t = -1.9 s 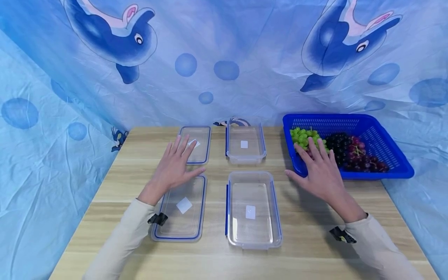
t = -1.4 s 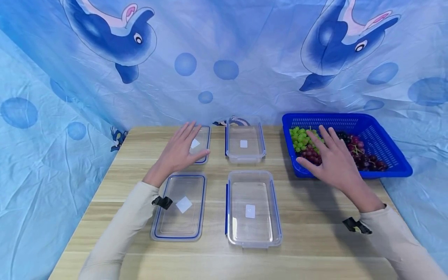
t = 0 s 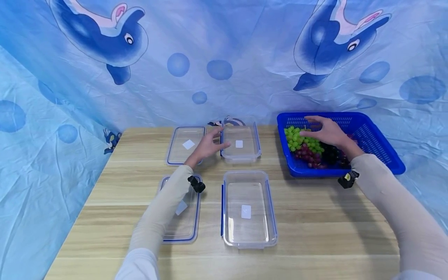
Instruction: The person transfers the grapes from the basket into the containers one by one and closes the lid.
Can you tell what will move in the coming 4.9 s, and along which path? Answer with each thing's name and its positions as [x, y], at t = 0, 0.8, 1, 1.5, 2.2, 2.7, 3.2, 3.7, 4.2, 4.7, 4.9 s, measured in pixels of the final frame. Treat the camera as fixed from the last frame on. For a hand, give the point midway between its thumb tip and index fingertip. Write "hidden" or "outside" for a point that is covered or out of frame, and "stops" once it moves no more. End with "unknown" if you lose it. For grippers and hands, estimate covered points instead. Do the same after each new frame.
small green grape bunch: [293, 138] [292, 138] [292, 138] [292, 138] [296, 123] [278, 114] [251, 116] [236, 122] [232, 129] stops
right hand: [301, 125] [292, 135] [290, 137] [291, 139] [295, 124] [276, 114] [248, 115] [233, 122] [229, 129] stops

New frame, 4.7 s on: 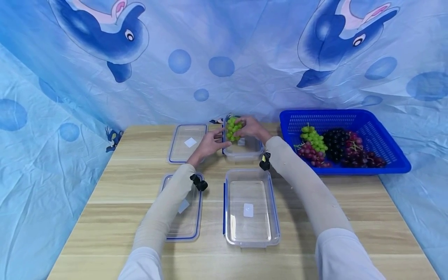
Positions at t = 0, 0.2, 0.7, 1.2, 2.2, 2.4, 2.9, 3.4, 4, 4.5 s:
small green grape bunch: [234, 129] [235, 130] [243, 133] stops
right hand: [230, 129] [231, 128] [235, 121] [252, 105] [310, 119] [309, 123] [311, 131] [311, 135] [313, 138] [315, 134]

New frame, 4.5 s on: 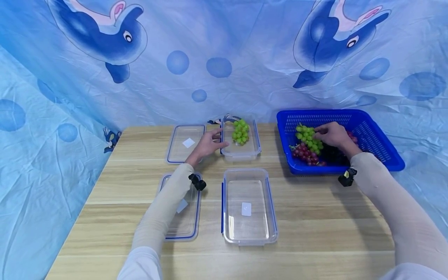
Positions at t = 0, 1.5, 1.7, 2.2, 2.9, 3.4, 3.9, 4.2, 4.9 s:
long green grape bunch: [309, 138] [269, 118] [261, 119] [243, 120] [234, 128] [232, 132] stops
right hand: [312, 134] [272, 110] [262, 111] [244, 112] [233, 120] [229, 126] [232, 126] [238, 126] [239, 130]

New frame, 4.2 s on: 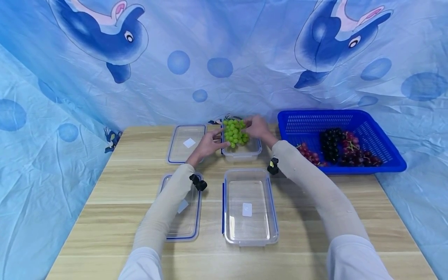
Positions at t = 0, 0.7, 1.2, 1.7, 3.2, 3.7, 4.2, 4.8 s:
red grape bunch: [309, 154] [309, 154] [309, 154] [309, 154] [309, 154] [307, 153] [309, 142] [292, 118]
right hand: [239, 126] [240, 130] [244, 127] [250, 121] [298, 147] [301, 152] [303, 135] [286, 109]

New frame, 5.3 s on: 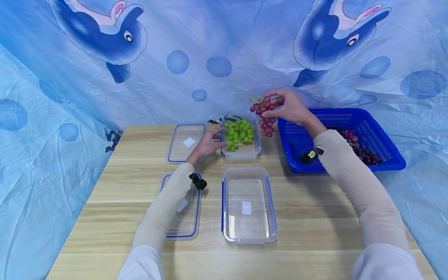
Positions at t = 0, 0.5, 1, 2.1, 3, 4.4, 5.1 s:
red grape bunch: [265, 114] [250, 120] [246, 135] [242, 142] [241, 144] [242, 149] [244, 148]
right hand: [260, 104] [245, 113] [238, 131] [236, 143] [244, 147] [231, 148] [240, 136]

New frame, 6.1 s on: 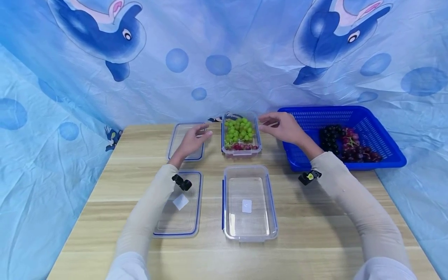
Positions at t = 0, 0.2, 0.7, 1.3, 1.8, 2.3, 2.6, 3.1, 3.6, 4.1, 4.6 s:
small clear lid with blue seal: [188, 142] [188, 142] [188, 142] [188, 142] [188, 142] [187, 142] [185, 140] [185, 134] [198, 125] [222, 113] [237, 108]
left hand: [205, 127] [193, 125] [169, 123] [164, 130] [166, 134] [165, 137] [162, 135] [160, 128] [171, 121] [196, 111] [212, 106]
right hand: [255, 123] [249, 120] [218, 118] [196, 123] [196, 127] [196, 132] [197, 131] [199, 128] [212, 120] [238, 110] [253, 105]

